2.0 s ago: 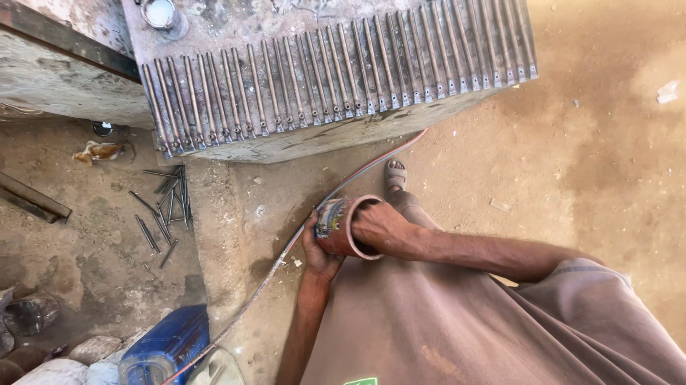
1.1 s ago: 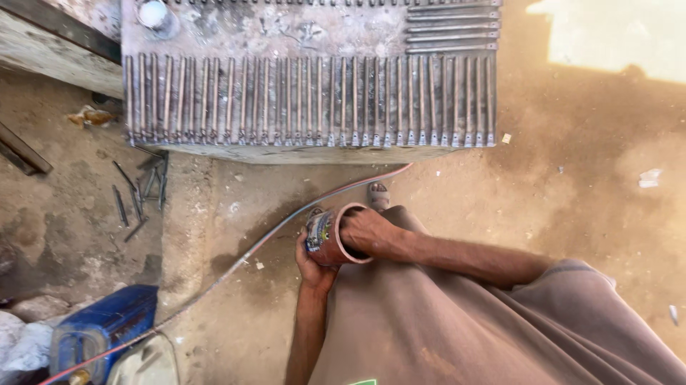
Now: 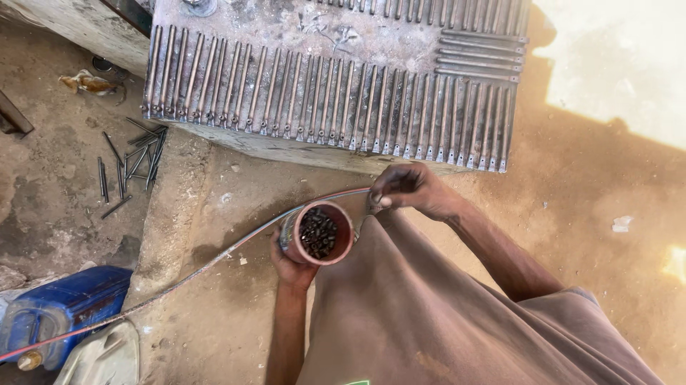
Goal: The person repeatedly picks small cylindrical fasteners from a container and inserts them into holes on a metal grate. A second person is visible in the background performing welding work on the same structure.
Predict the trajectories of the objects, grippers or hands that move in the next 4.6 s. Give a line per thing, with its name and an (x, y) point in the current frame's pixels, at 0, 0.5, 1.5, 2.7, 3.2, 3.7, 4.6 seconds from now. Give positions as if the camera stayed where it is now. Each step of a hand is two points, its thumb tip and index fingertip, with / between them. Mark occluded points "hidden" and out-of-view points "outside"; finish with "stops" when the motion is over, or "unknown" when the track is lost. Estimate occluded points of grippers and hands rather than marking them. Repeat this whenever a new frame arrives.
reddish cylindrical container with printed label: (317, 233) (310, 242) (309, 249) (311, 234) (323, 237) (319, 239) (319, 247)
small cylindrical metal fastener: (374, 205) (367, 147) (353, 141) (345, 141) stops
small cylindrical metal fastener: hidden hidden hidden hidden (336, 213) (372, 152) (361, 132)
left hand: (274, 230)/(304, 214) (266, 239)/(296, 221) (266, 244)/(298, 226) (274, 221)/(304, 207) (279, 227)/(312, 213) (276, 228)/(310, 217) (276, 237)/(310, 224)
right hand: (382, 206)/(374, 192) (369, 149)/(367, 139) (353, 145)/(352, 136) (328, 234)/(316, 220) (347, 216)/(342, 204) (378, 158)/(375, 148) (364, 143)/(361, 130)

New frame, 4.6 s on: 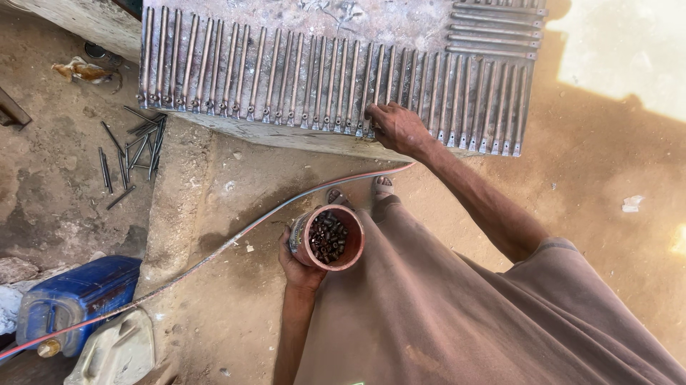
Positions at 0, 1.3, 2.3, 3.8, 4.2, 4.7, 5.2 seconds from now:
reddish cylindrical container with printed label: (327, 237) (335, 230) (335, 228) (336, 234) (345, 227) (344, 230) (345, 236)
small cylindrical metal fastener: (368, 115) (372, 129) stops
small cylindrical metal fastener: hidden hidden (394, 177) (384, 131) stops
small cylindrical metal fastener: hidden hidden hidden hidden hidden (398, 171) (397, 127)
left hand: (283, 228)/(317, 213) (300, 215)/(327, 203) (292, 218)/(324, 205) (292, 221)/(325, 209) (310, 210)/(337, 198) (303, 214)/(334, 205) (302, 220)/(332, 212)
right hand: (371, 128)/(367, 113) (349, 232)/(342, 225) (395, 178)/(392, 165) (386, 180)/(381, 169) (356, 230)/(351, 224) (401, 171)/(406, 164) (395, 129)/(401, 126)

